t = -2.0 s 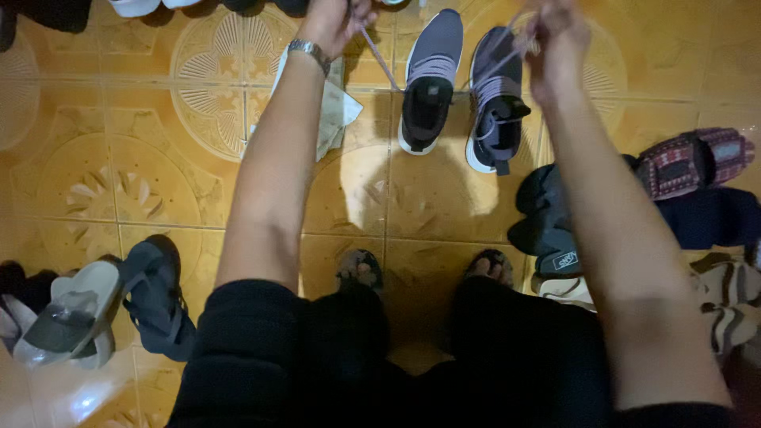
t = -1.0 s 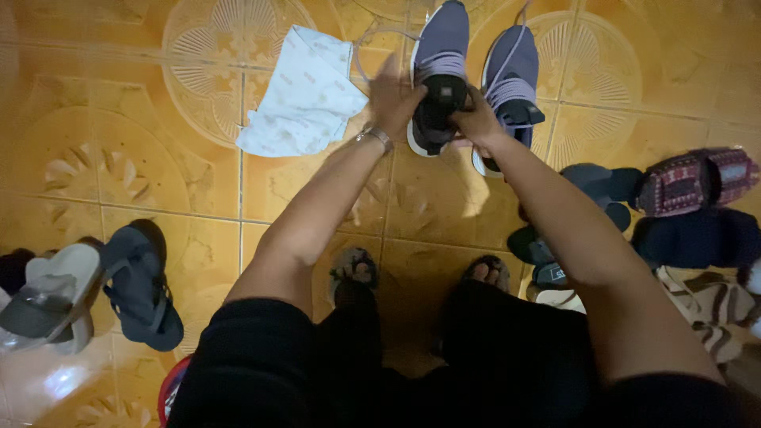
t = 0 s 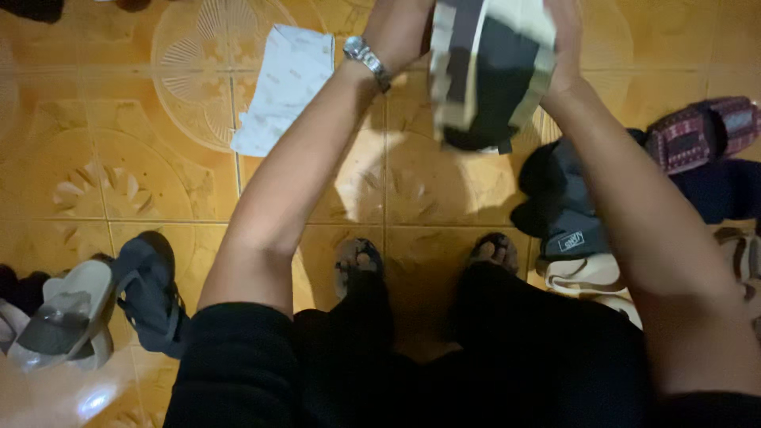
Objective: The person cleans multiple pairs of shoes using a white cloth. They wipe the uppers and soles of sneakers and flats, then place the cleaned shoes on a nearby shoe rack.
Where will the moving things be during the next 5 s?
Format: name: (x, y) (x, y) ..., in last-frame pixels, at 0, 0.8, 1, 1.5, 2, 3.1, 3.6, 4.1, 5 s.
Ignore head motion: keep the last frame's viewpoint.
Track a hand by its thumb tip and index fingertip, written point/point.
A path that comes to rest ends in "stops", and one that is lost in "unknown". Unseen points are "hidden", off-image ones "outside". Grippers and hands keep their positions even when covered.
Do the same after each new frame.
purple lace-up sneaker: (490, 69) (433, 79) (434, 68) (438, 62) (414, 106) (409, 92) (417, 99) (412, 103) (417, 74)
left hand: (436, 11)/(434, 1) (380, 75)/(361, 76) (399, 34)/(390, 33) (409, 63)/(412, 75) (425, 72)/(424, 78) (431, 73)/(432, 62) (408, 70)/(415, 63) (431, 78)/(434, 77) (368, 105)/(375, 99)
right hand: (517, 30)/(510, 16) (484, 92)/(502, 84) (494, 73)/(504, 62) (474, 78)/(483, 70) (465, 49)/(463, 32) (439, 61)/(427, 29) (506, 6)/(508, 19) (449, 73)/(430, 65) (537, 26)/(537, 24)

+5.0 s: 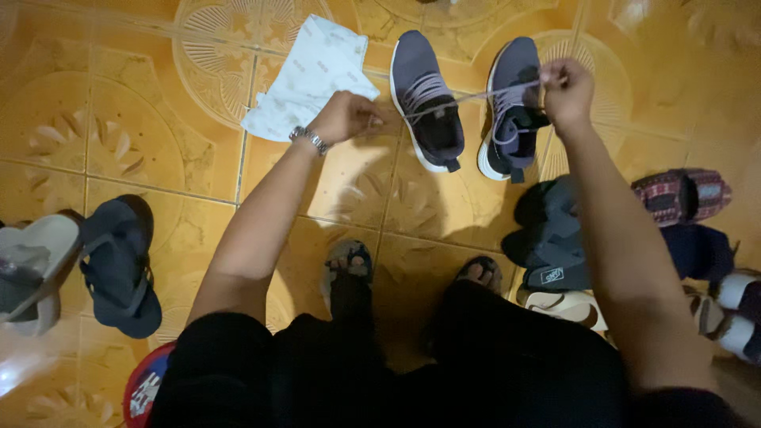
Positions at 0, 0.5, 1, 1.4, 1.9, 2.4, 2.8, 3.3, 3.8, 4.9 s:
purple lace-up sneaker: (426, 101) (433, 105) (442, 103) (479, 102) (476, 94) (473, 93) (478, 93) (475, 92) (480, 90) (473, 84)
left hand: (374, 121)/(381, 117) (403, 111)/(393, 92) (415, 113)/(415, 115) (445, 112)/(449, 108) (483, 67)/(481, 88) (496, 88)/(493, 86) (486, 66)/(491, 63) (490, 88)/(487, 76) (468, 92)/(453, 89) (432, 86)/(431, 90)
right hand: (542, 79)/(543, 78) (495, 104)/(480, 85) (484, 113)/(479, 97) (527, 111)/(523, 109) (506, 86)/(501, 91) (490, 74)/(492, 73) (489, 87)/(484, 81) (501, 75)/(487, 88) (523, 85)/(517, 93) (515, 74)/(510, 86)

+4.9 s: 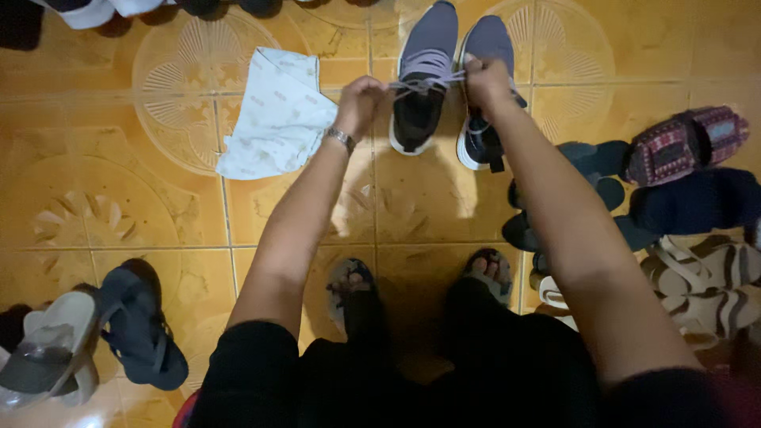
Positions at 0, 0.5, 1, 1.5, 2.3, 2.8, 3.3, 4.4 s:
purple lace-up sneaker: (423, 78) (427, 77) (388, 81) stops
purple lace-up sneaker: (486, 93) (486, 93) (487, 98) (479, 108) (474, 116) (469, 119) (478, 111) (488, 105)
left hand: (383, 88)/(382, 92) (401, 106)/(410, 69) (423, 97)/(432, 74) (463, 119)/(464, 112) (476, 129)/(489, 112) (469, 140)/(481, 127) (475, 130)/(487, 122) (456, 126)/(459, 136)
right hand: (467, 57)/(466, 70) (516, 53)/(510, 44) (521, 123)/(519, 116) (520, 123)/(518, 118) (479, 144)/(489, 131) (493, 138)/(500, 130) (502, 131)/(507, 133) (537, 105)/(551, 106)

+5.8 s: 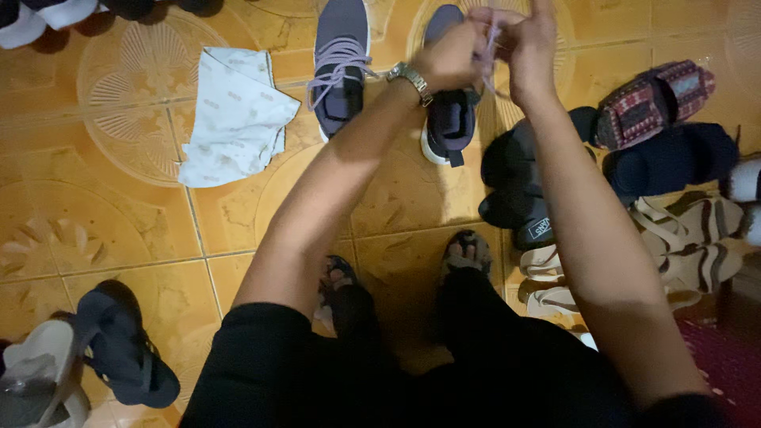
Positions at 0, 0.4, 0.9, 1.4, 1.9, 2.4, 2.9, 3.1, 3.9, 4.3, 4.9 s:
purple lace-up sneaker: (449, 88) (450, 87) (441, 73) (450, 69) (446, 92) (446, 97) (451, 100) (461, 105) (453, 119) (460, 119) (461, 116)
left hand: (485, 62)/(494, 59) (474, 49)/(482, 40) (389, 59)/(387, 74) (401, 69)/(406, 73) (445, 101)/(445, 90) (445, 88)/(440, 83) (474, 66)/(472, 84) (473, 79)/(473, 89) (467, 95)/(471, 98) (476, 116)/(488, 110) (476, 116)/(463, 110)
right hand: (511, 30)/(507, 1) (494, 47)/(495, 26) (561, 63)/(575, 46) (533, 61)/(541, 30) (474, 106)/(482, 102) (488, 94)/(490, 106) (503, 75)/(495, 80) (491, 90)/(486, 85) (473, 110)/(469, 113) (480, 109)/(472, 113) (486, 95)/(476, 116)

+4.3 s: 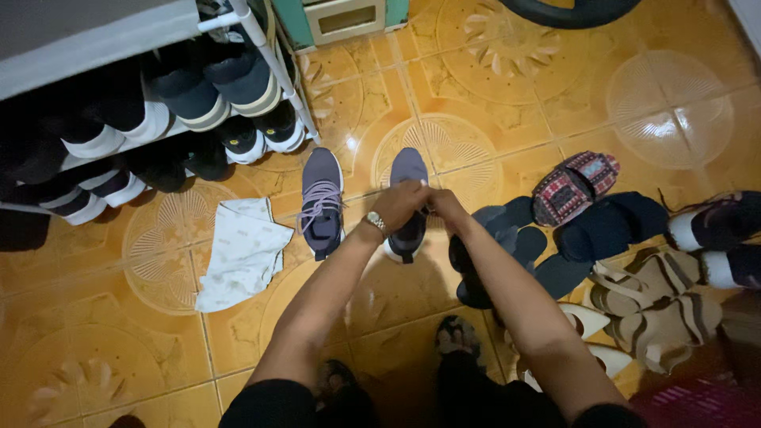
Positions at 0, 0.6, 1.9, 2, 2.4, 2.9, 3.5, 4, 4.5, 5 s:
purple lace-up sneaker: (321, 203) (321, 203) (321, 203) (321, 203) (321, 203) (334, 211) (378, 226) (363, 211) (363, 190) (439, 159)
purple lace-up sneaker: (407, 204) (407, 202) (419, 185) (426, 158) (422, 104) (463, 114) (469, 176) (431, 229) (472, 172) (496, 144)
left hand: (414, 198)/(421, 192) (415, 199)/(404, 197) (416, 199)/(414, 181) (414, 185)/(408, 156) (381, 167)/(381, 128) (347, 250)/(343, 231) (337, 254)/(344, 238) (358, 265)/(355, 249) (330, 197)/(342, 200) (416, 141)/(414, 152)
right hand: (424, 195)/(419, 200) (425, 184)/(422, 201) (446, 190)/(434, 195) (451, 175)/(443, 174) (431, 150)/(453, 73) (443, 154)/(478, 111) (494, 174)/(467, 173) (407, 270)/(418, 249) (512, 176)/(488, 169) (516, 148)/(515, 138)

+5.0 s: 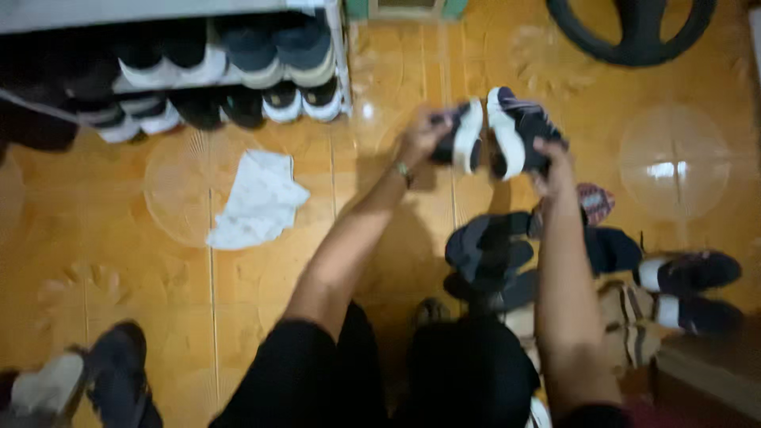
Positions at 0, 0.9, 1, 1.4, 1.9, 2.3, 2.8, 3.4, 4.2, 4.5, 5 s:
purple lace-up sneaker: (458, 136) (431, 106) (427, 96) (440, 105) (337, 127) outside outside outside outside outside outside
purple lace-up sneaker: (521, 133) (549, 130) (542, 125) (502, 125) (439, 104) outside outside outside outside outside outside
left hand: (442, 115)/(437, 125) (426, 99)/(418, 119) (432, 95)/(428, 111) (429, 100)/(425, 101) (338, 183)/(334, 157) (123, 152)/(105, 124) (138, 49)/(121, 9) outside outside outside (488, 204)/(507, 166)
right hand: (540, 141)/(541, 131) (561, 137)/(560, 117) (556, 134)/(559, 116) (555, 143)/(550, 123) (489, 166)/(496, 154) (266, 159)/(241, 122) (232, 58)/(211, 14) outside outside (314, 13)/outside (510, 240)/(542, 234)

